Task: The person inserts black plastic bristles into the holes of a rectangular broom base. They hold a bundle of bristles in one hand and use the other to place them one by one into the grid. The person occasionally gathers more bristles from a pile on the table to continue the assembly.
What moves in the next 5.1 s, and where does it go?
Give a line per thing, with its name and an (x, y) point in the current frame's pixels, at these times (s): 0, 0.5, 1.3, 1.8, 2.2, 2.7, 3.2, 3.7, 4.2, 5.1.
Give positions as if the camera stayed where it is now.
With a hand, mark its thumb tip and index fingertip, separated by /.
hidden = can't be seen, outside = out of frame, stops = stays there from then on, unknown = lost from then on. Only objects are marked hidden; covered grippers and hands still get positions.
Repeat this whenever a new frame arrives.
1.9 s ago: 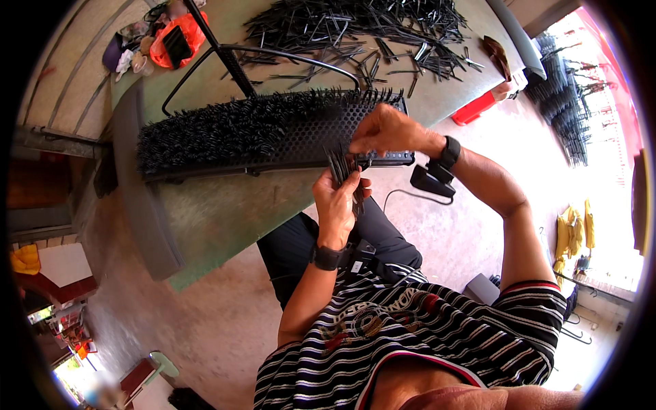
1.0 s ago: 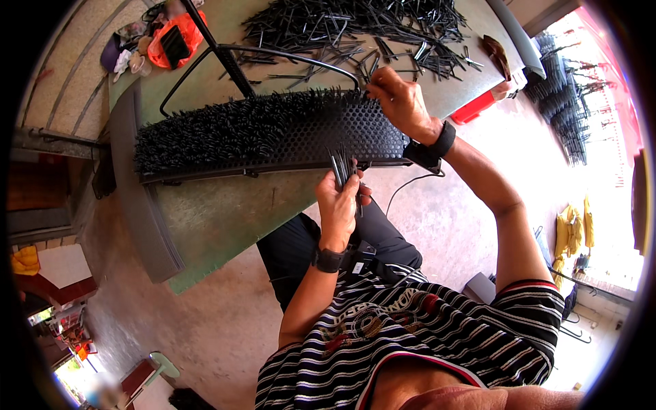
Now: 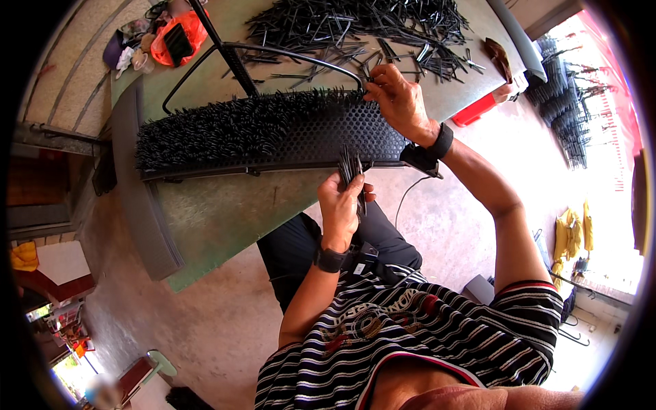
bundle of black plastic bristles: (352, 172) (352, 171) (352, 170) (348, 168) (347, 170) (338, 174) (337, 173) (336, 170) (339, 171) (366, 193)
left hand: (363, 175)/(363, 171) (362, 175)/(364, 173) (361, 174)/(364, 175) (357, 173)/(360, 169) (360, 171)/(360, 166) (350, 173)/(350, 166) (347, 172)/(346, 164) (344, 165)/(345, 159) (346, 170)/(346, 157) (370, 184)/(367, 158)
right hand: (371, 84)/(373, 75) (355, 109)/(358, 100) (369, 83)/(369, 79) (366, 115)/(350, 106) (363, 160)/(366, 161) (364, 91)/(366, 78) (349, 99)/(351, 96) (356, 131)/(359, 137) (370, 82)/(371, 81) (382, 187)/(366, 177)

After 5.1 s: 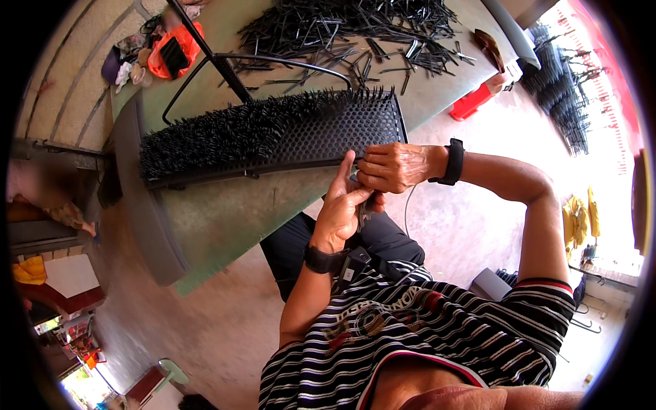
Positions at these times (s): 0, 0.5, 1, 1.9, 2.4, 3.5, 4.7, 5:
bundle of black plastic bristles: (361, 190) (343, 145) (345, 154) (351, 166) (351, 161) (333, 160) (335, 155) (336, 153)
left hand: (365, 180)/(360, 155) (357, 153)/(363, 150) (353, 151)/(360, 151) (354, 170)/(364, 169) (353, 163)/(362, 160) (339, 165)/(349, 165) unknown
right hand: (377, 183)/(360, 174) (354, 176)/(361, 183) (357, 141)/(354, 139) (371, 87)/(370, 77) (357, 141)/(362, 139) (358, 87)/(359, 79) (366, 85)/(369, 73) (359, 100)/(363, 95)

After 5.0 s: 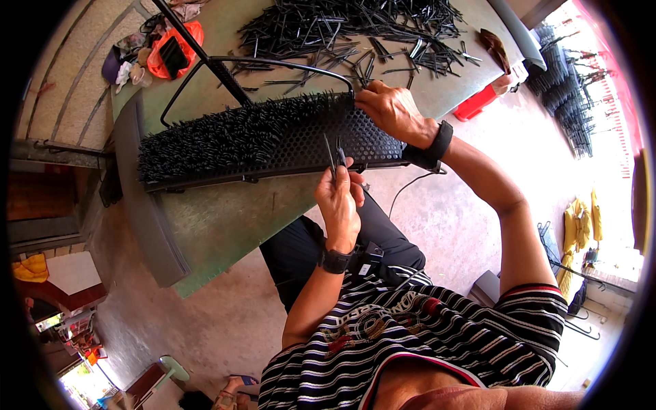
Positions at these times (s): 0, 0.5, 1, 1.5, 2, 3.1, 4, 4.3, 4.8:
bundle of black plastic bristles: (336, 158) (350, 154) (350, 151) (361, 153) hidden hidden hidden hidden hidden
left hand: (341, 166)/(353, 162) (358, 161)/(369, 158) (357, 158)/(367, 156) (370, 157)/(379, 153) (360, 159)/(380, 155) (369, 157)/(388, 152) (407, 172)/(407, 155) (403, 179)/(404, 164) (363, 137)/(363, 130)
right hand: (361, 102)/(365, 97) (385, 94)/(385, 86) (376, 97)/(375, 93) (386, 93)/(386, 88) (386, 88)/(388, 80) (389, 180)/(378, 162) (401, 88)/(403, 74) (394, 90)/(396, 79) (384, 92)/(384, 87)

